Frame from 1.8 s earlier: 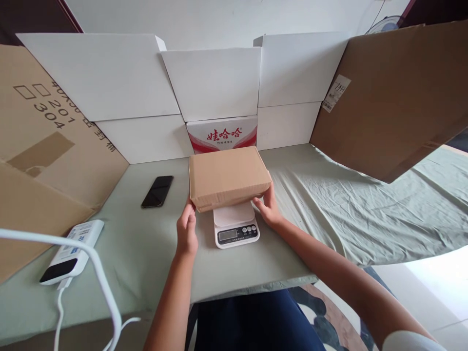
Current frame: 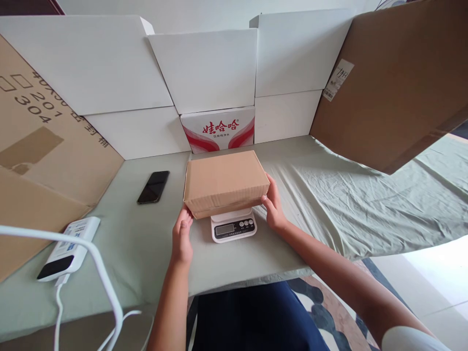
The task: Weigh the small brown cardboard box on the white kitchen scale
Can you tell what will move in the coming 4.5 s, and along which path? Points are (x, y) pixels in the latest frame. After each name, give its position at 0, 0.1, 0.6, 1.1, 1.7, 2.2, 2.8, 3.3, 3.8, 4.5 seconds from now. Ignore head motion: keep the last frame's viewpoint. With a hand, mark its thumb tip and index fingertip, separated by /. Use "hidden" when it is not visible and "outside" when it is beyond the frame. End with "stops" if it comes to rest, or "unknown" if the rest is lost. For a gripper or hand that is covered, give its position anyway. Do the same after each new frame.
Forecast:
small brown cardboard box: (225, 182) (225, 182) (225, 182) (222, 157) (223, 164) (223, 164) (223, 163) (224, 157) (227, 180) (226, 183)
left hand: (183, 219)/(190, 200) (183, 219)/(190, 200) (186, 219)/(191, 200) (190, 174)/(197, 168) (190, 175)/(198, 170) (190, 175)/(197, 170) (192, 177)/(196, 171) (194, 192)/(195, 174) (186, 223)/(192, 201) (187, 223)/(190, 201)
right hand: (262, 195)/(261, 174) (262, 195)/(261, 174) (262, 195)/(261, 174) (248, 165)/(251, 149) (248, 167)/(249, 157) (248, 167)/(248, 157) (246, 170)/(248, 156) (251, 177)/(257, 154) (261, 201)/(266, 172) (260, 197)/(262, 173)

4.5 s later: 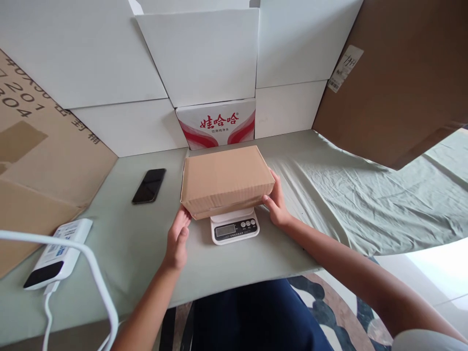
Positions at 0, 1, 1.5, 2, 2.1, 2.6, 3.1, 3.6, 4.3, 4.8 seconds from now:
small brown cardboard box: (226, 181) (226, 182) (222, 153) (220, 160) (221, 161) (220, 161) (223, 161) (231, 181) stops
left hand: (185, 225)/(188, 201) (186, 223)/(188, 200) (181, 190)/(185, 173) (188, 176)/(194, 170) (187, 176)/(194, 169) (188, 179)/(193, 171) (185, 198)/(190, 179) (185, 226)/(188, 202) (187, 224)/(188, 207) (186, 223)/(185, 204)
right hand: (263, 196)/(265, 170) (266, 196)/(267, 169) (258, 172)/(262, 147) (246, 164)/(248, 152) (248, 165)/(250, 153) (246, 173)/(244, 152) (256, 180)/(261, 154) (271, 197)/(271, 171) (270, 197)/(270, 172) (273, 196)/(274, 170)

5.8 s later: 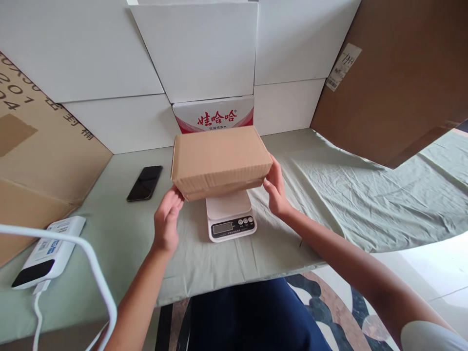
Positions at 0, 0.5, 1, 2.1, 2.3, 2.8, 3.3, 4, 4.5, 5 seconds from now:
small brown cardboard box: (220, 163) (217, 158) (217, 157) (217, 156) (217, 152) (229, 174) (227, 179) (227, 179) (226, 177) (214, 154)
left hand: (176, 202)/(180, 183) (184, 174)/(190, 171) (183, 172)/(189, 169) (185, 173)/(191, 167) (185, 175)/(188, 165) (186, 218)/(187, 195) (182, 219)/(186, 202) (182, 219)/(182, 201) (184, 219)/(188, 200) (183, 174)/(185, 169)
right hand: (264, 180)/(264, 153) (243, 163)/(246, 145) (242, 162)/(246, 146) (242, 165)/(243, 149) (243, 166)/(247, 146) (262, 193)/(266, 166) (263, 195)/(266, 167) (265, 191)/(268, 166) (264, 191)/(267, 164) (242, 157)/(246, 140)

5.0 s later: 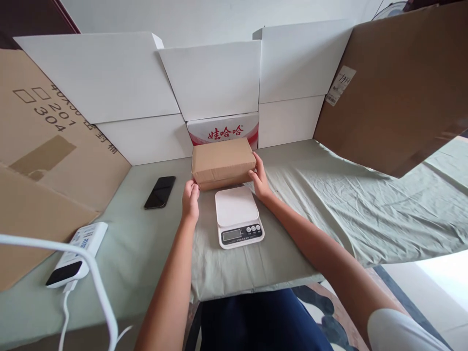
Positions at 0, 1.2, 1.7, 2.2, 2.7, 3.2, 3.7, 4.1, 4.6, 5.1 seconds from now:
small brown cardboard box: (223, 164) (227, 162) (235, 183) (234, 187) (234, 186) (234, 186) (233, 155) (229, 166) stops
left hand: (195, 182)/(197, 178) (201, 186)/(202, 176) (197, 226)/(199, 206) (196, 226)/(197, 210) (181, 224)/(179, 205) (192, 223)/(194, 206) (201, 192)/(205, 176) (202, 185)/(208, 178) (196, 185)/(201, 178) (195, 202)/(198, 184)
right hand: (249, 167)/(252, 151) (252, 172)/(258, 153) (271, 202)/(275, 174) (270, 200)/(274, 176) (287, 187)/(290, 168) (274, 197)/(273, 176) (266, 169)/(269, 150) (253, 171)/(257, 157) (248, 175)/(252, 158) (257, 188)/(266, 160)

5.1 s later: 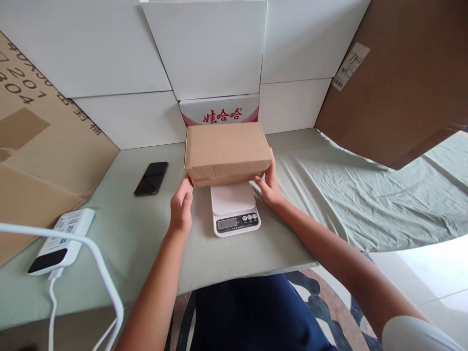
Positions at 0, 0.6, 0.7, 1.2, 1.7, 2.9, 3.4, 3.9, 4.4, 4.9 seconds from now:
small brown cardboard box: (227, 154) (231, 174) (230, 175) (229, 175) (230, 175) (222, 156) (222, 156) (224, 149) (234, 169) (232, 173)
left hand: (189, 190)/(193, 172) (193, 219)/(194, 197) (191, 219)/(193, 197) (188, 216)/(189, 195) (190, 217)/(193, 197) unknown
right hand: (255, 177)/(266, 149) (263, 194)/(270, 165) (263, 194)/(270, 166) (268, 191)/(277, 163) (266, 190)/(273, 163) (249, 158)/(251, 143) (250, 160)/(255, 143) (250, 164)/(260, 140) (265, 189)/(279, 159) (265, 190)/(275, 160)

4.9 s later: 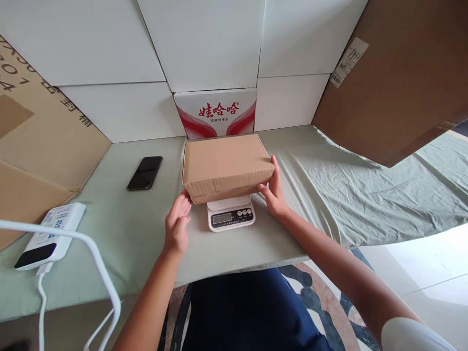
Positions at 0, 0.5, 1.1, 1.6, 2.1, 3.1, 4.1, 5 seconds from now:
small brown cardboard box: (227, 169) (226, 169) (226, 167) (220, 147) (220, 150) (221, 147) (229, 171) (228, 170)
left hand: (190, 215)/(188, 190) (188, 215)/(188, 190) (191, 213)/(189, 189) (196, 178)/(194, 162) (197, 181)/(196, 163) (197, 180)/(192, 159) (196, 215)/(192, 190) (189, 208)/(182, 187)
right hand: (259, 186)/(271, 156) (259, 185)/(268, 156) (261, 183)/(270, 156) (244, 150)/(251, 132) (244, 154)/(250, 139) (245, 156)/(252, 138) (263, 183)/(270, 157) (272, 175)/(273, 155)

